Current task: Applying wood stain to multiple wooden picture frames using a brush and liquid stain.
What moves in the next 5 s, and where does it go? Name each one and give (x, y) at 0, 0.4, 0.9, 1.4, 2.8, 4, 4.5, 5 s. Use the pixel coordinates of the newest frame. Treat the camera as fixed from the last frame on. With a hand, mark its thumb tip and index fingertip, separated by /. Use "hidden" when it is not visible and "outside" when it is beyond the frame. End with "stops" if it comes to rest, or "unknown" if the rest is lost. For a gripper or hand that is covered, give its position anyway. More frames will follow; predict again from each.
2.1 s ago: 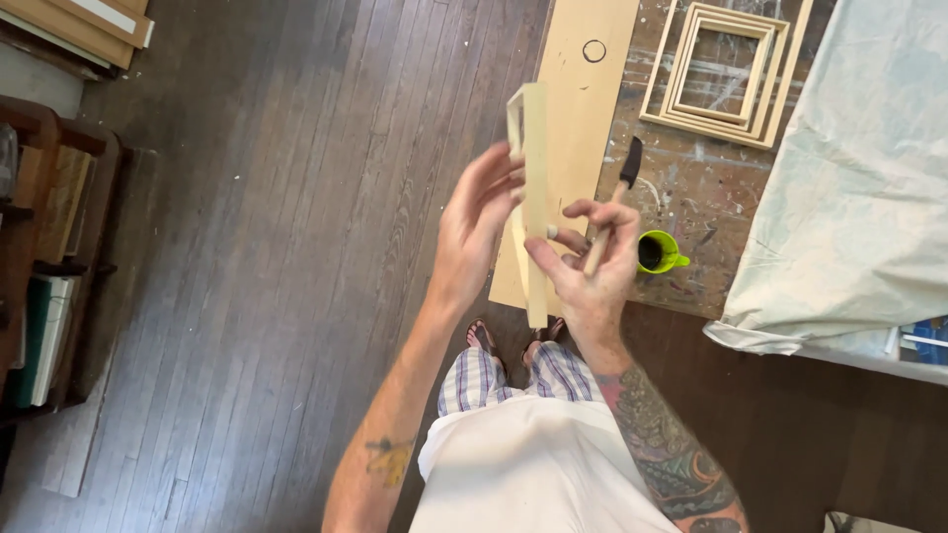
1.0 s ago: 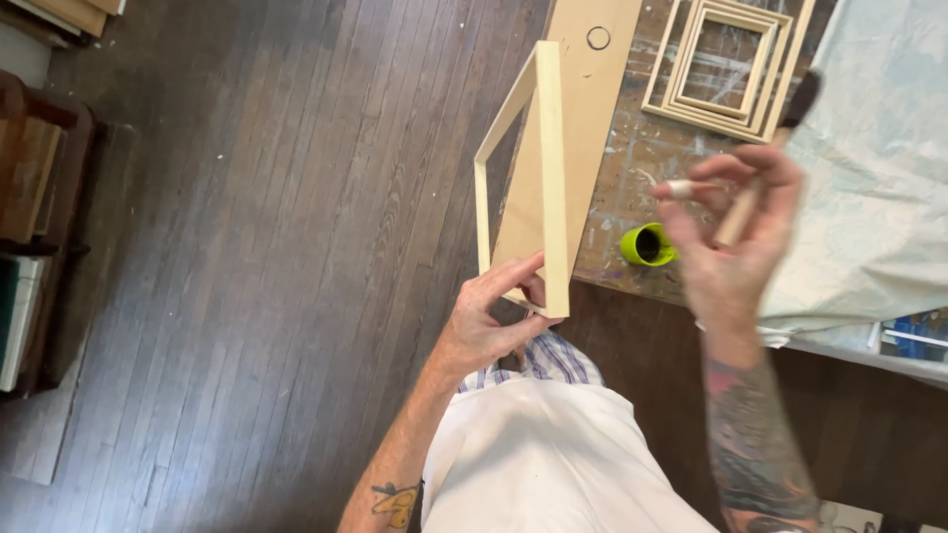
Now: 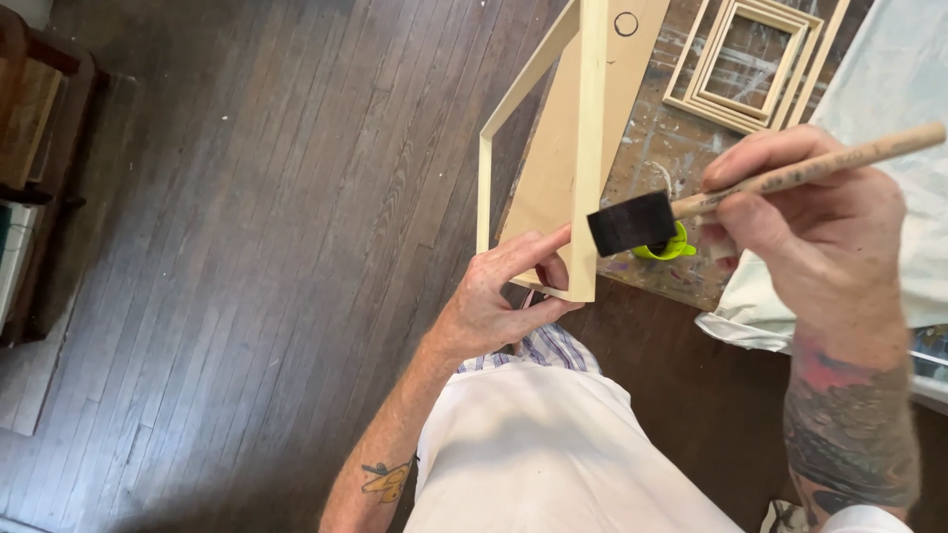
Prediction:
large wooden picture frame: (539, 160) (542, 161) (549, 164) (557, 168) (571, 192) (587, 237) (539, 215) (529, 221)
black foam brush with wooden handle: (763, 184) (731, 246) (704, 235) (685, 247) (667, 297) (762, 7) (687, 247) (666, 247)
left hand: (573, 296)/(573, 231) (577, 299)/(580, 229) (579, 311)/(582, 237) (584, 316)/(590, 242) (573, 334)/(601, 268) (569, 381)/(598, 328) (537, 352)/(541, 291) (530, 355)/(529, 298)
right hand: (724, 195)/(716, 174) (722, 256)/(677, 253) (686, 245)/(653, 255) (668, 263)/(634, 264) (653, 318)/(631, 316) outside/(798, 20) (682, 240)/(681, 241) (655, 239)/(655, 240)

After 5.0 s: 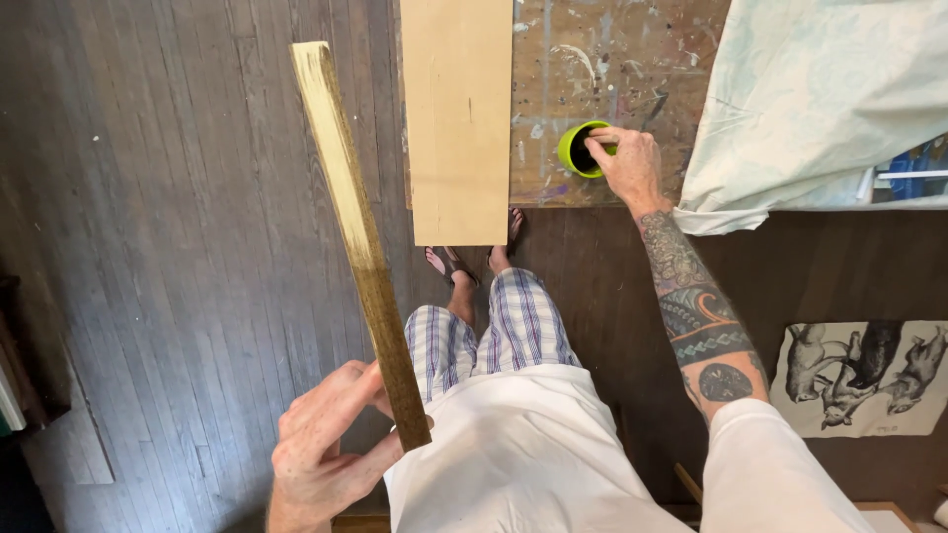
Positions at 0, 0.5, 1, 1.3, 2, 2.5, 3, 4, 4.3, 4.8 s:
large wooden picture frame: (360, 252) (369, 239) (388, 212) (407, 211) (403, 250) (402, 257) (402, 287) (365, 256) (365, 274) (360, 276)
black foam brush with wooden handle: (604, 144) (635, 142) (665, 137) (697, 123) (580, 254) (554, 162) outside (497, 295) (472, 25) outside
left hand: (417, 417)/(379, 369) (422, 402)/(390, 351) (430, 357)/(421, 307) (462, 347)/(452, 292) (457, 390)/(442, 351) (462, 401)/(447, 371) (465, 435)/(445, 414) (453, 408)/(423, 365) (447, 425)/(419, 398) (436, 427)/(404, 393)
right hand: (588, 139)/(591, 137) (640, 133)/(629, 137) (681, 126)/(672, 132) (705, 101)/(675, 118) (531, 275)/(514, 288) (511, 200)/(494, 198) outside (469, 335)/(457, 327) (436, 45)/(423, 58) outside

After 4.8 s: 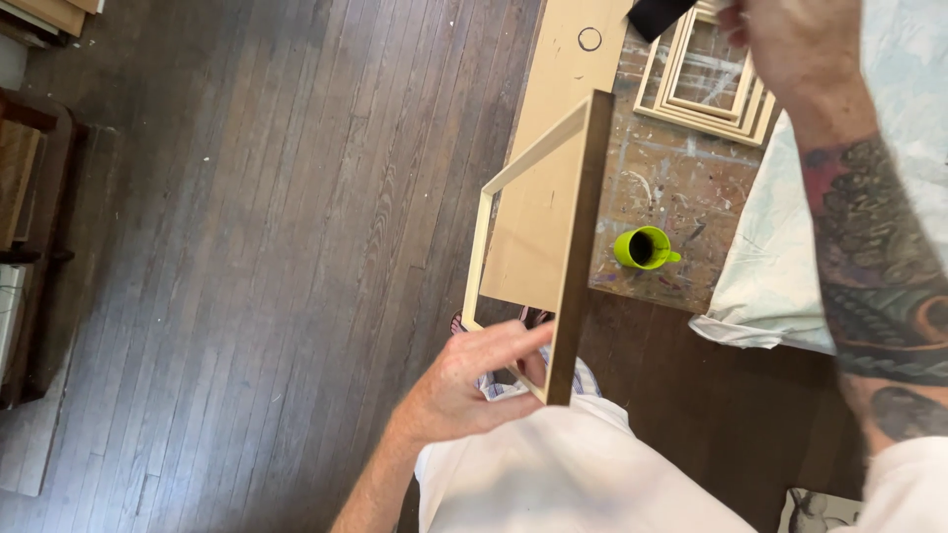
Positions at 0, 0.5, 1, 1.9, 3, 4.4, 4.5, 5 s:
large wooden picture frame: (533, 249) (500, 122) (506, 143) (506, 154) (511, 183) (486, 206) (483, 210) (489, 217)
black foam brush with wooden handle: (674, 6) (603, 199) (565, 142) (566, 68) (696, 197) (661, 253) (656, 253) (654, 252)
left hand: (543, 386)/(557, 327) (550, 167)/(513, 83) (502, 189)/(489, 139) (485, 329)/(494, 283) (525, 355)/(522, 272) (501, 362)/(483, 279) (498, 366)/(480, 284) (503, 369)/(485, 291)
right hand: outside (562, 213)/(577, 197) (499, 170)/(554, 141) (520, 72)/(556, 58) (699, 183)/(662, 193) (651, 248)/(651, 251) (646, 246)/(648, 251) (643, 247)/(644, 249)

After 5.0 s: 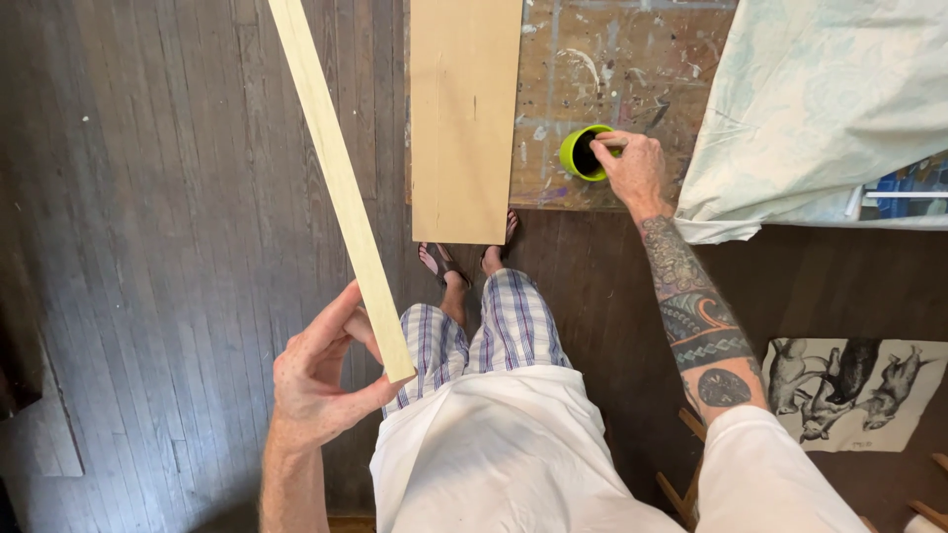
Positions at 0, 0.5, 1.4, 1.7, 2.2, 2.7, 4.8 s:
large wooden picture frame: (339, 178) (348, 180) (358, 164) (373, 150) (402, 130) (391, 132) (396, 220)
black foam brush with wooden handle: (607, 145) (614, 146) (633, 139) (647, 136) (509, 226) (482, 250) hidden
left hand: (404, 370)/(354, 285) (407, 371)/(362, 284) (420, 363)/(382, 273) (438, 341)/(402, 254) (457, 326)/(434, 230) (446, 326)/(428, 224) (432, 446)/(411, 377)
right hand: (593, 142)/(596, 144) (606, 141)/(606, 146) (633, 128)/(627, 139) (656, 124)/(641, 134) (478, 236)/(476, 235) (453, 266)/(446, 263) unknown

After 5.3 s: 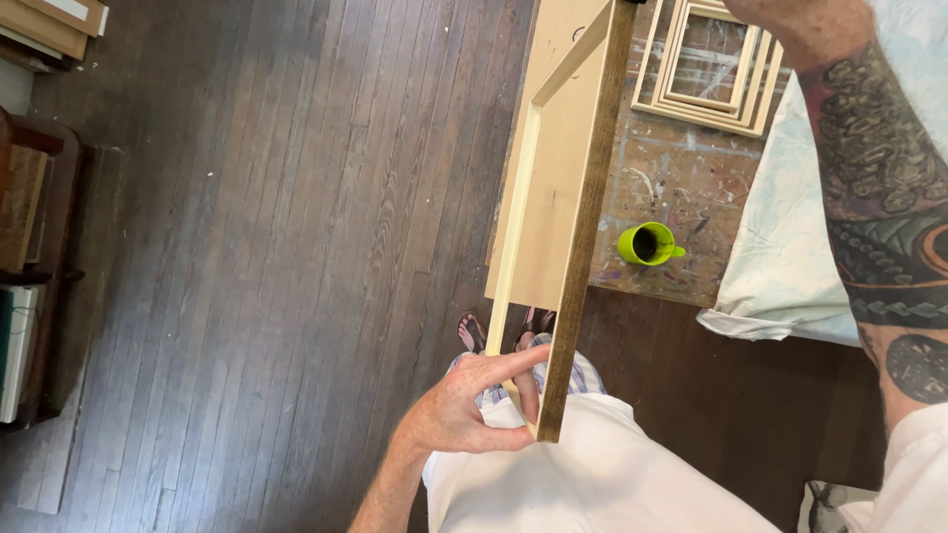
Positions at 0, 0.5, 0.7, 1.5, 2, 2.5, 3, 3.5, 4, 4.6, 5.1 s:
large wooden picture frame: (554, 230) (523, 204) (515, 194) (520, 209) (527, 221) (511, 182) (493, 160) (513, 199) (540, 202) (483, 188) (461, 197)
black foam brush with wooden handle: hidden (661, 52) (601, 267) (590, 106) (593, 140) (595, 167) (597, 189) (569, 198) (585, 180) (697, 233) (659, 244)
left hand: (537, 425)/(551, 349) (524, 398)/(524, 313) (530, 367)/(527, 279) (529, 390)/(532, 305) (525, 419)/(530, 337) (519, 388)/(511, 291) (509, 151)/(486, 103) (520, 145)/(503, 118) (539, 229)/(529, 197) (482, 224)/(469, 187) (450, 264)/(437, 221)

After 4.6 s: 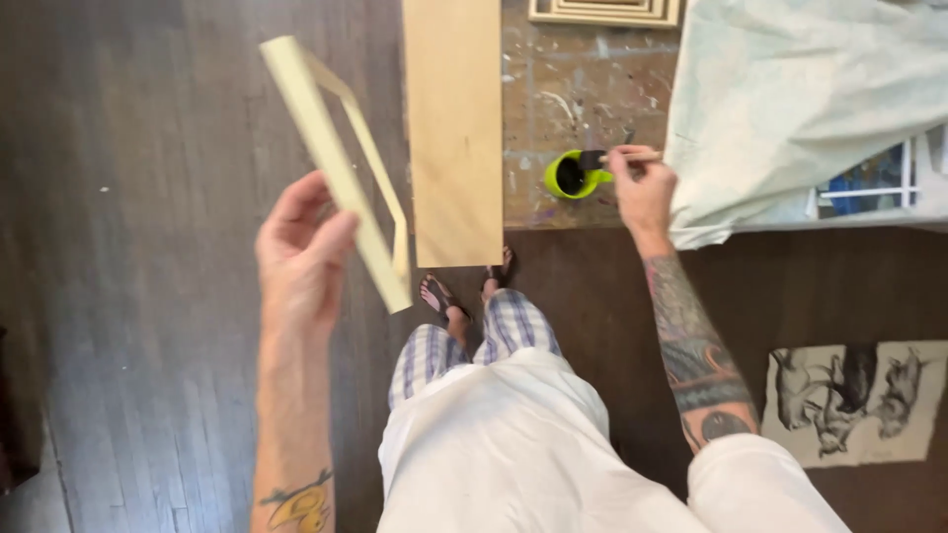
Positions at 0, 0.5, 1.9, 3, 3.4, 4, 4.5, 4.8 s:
large wooden picture frame: (347, 175) (321, 192) (375, 205) (409, 221) (412, 217) (410, 227) (403, 246) (383, 238)
black foam brush with wooden handle: (619, 158) (588, 174) (622, 173) (458, 227) (455, 226) (438, 84) outside (453, 282)
left hand: (355, 218)/(332, 176) (327, 274)/(300, 228) (373, 253)/(355, 204) (369, 214)/(426, 190) (356, 212)/(428, 187) (353, 227)/(428, 201) (339, 243)/(418, 217) (321, 237)/(405, 202)
right hand: (610, 154)/(612, 153) (575, 165)/(577, 166) (626, 163)/(620, 169) (437, 243)/(443, 248) (432, 243)/(441, 243) (411, 114)/(424, 118) outside (428, 301)/(433, 305)

